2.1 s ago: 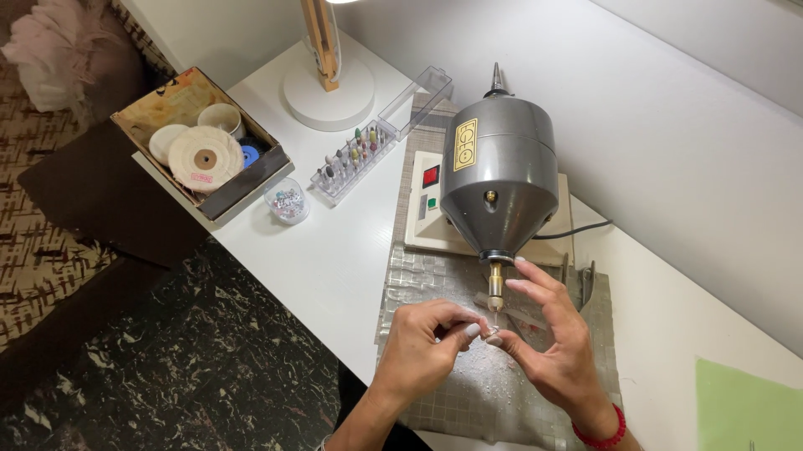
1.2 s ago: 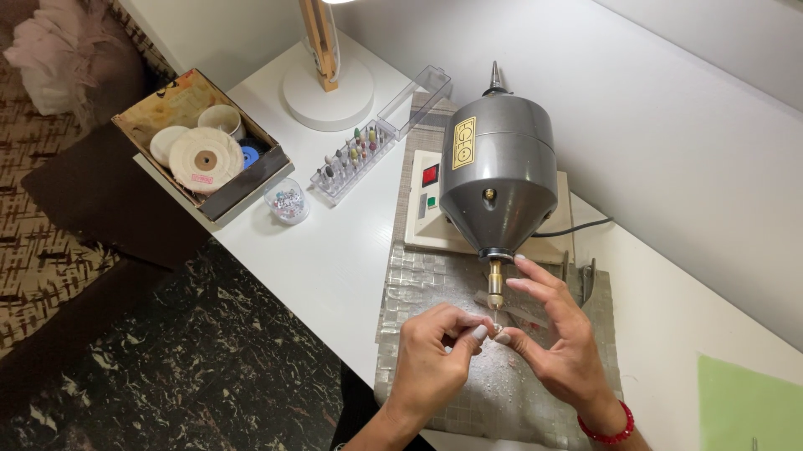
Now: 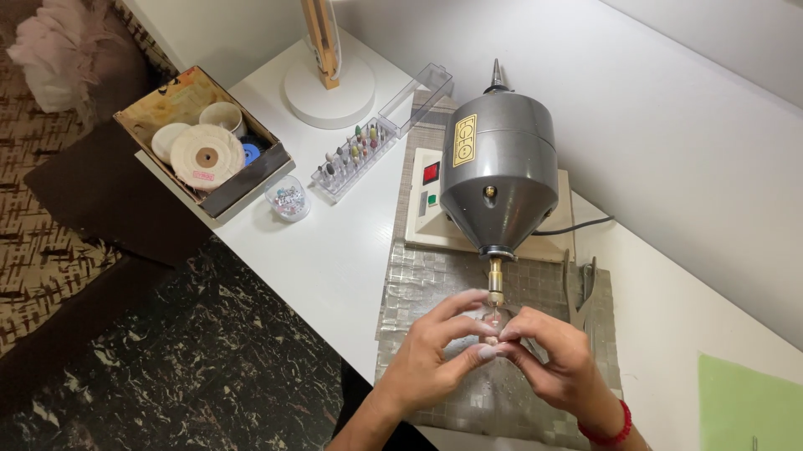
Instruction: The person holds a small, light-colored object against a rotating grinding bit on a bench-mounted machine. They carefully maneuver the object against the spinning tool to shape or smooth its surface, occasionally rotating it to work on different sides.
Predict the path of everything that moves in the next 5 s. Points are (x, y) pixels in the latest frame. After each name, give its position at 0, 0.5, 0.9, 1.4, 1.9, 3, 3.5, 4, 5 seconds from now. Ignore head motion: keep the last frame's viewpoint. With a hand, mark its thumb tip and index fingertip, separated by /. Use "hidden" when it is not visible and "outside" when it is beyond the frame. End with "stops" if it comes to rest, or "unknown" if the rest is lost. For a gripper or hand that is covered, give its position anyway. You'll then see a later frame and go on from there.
left hand: (492, 350)/(497, 339) (486, 332)/(492, 322) stops
right hand: (500, 345)/(504, 342) (501, 339)/(514, 292) (495, 336)/(511, 280) (504, 330)/(507, 281) (502, 325)/(507, 283) stops

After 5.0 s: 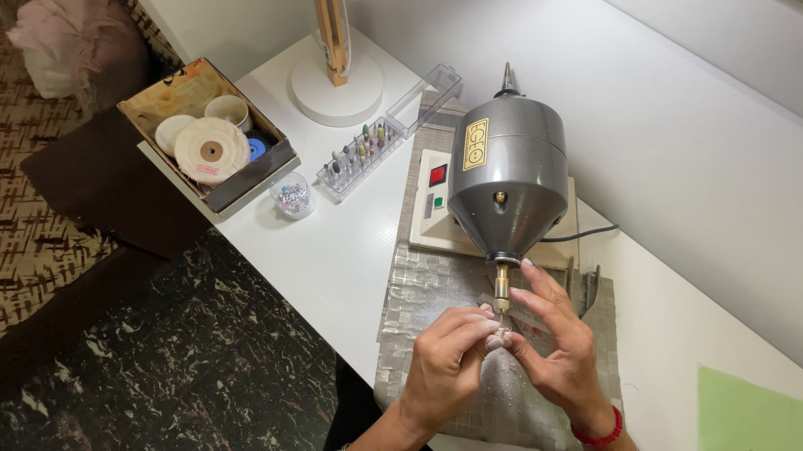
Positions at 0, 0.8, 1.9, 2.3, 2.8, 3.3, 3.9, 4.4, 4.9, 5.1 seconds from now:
small pink dental appliance: (499, 337) (497, 334) (498, 334) (499, 333) (500, 333) (501, 333) (488, 354) (490, 349) stops
right hand: (504, 331)/(512, 294) (504, 337)/(513, 295) (503, 337)/(513, 298) (502, 335)/(513, 300) (501, 338)/(513, 299) (503, 339)/(513, 301) (497, 357)/(515, 300) (505, 346)/(513, 302) stops

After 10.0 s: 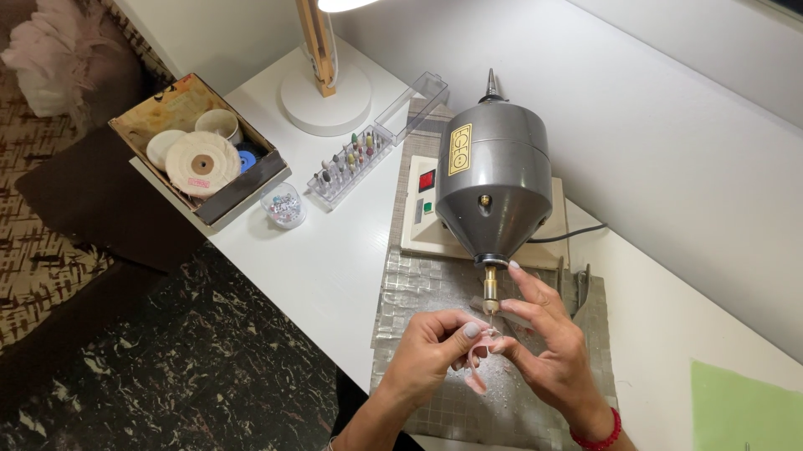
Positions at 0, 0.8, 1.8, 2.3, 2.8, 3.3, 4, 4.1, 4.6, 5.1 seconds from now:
small pink dental appliance: (481, 348) (484, 345) (492, 334) stops
left hand: (481, 325)/(491, 334) (479, 345)/(482, 337) (491, 342)/(494, 334) stops

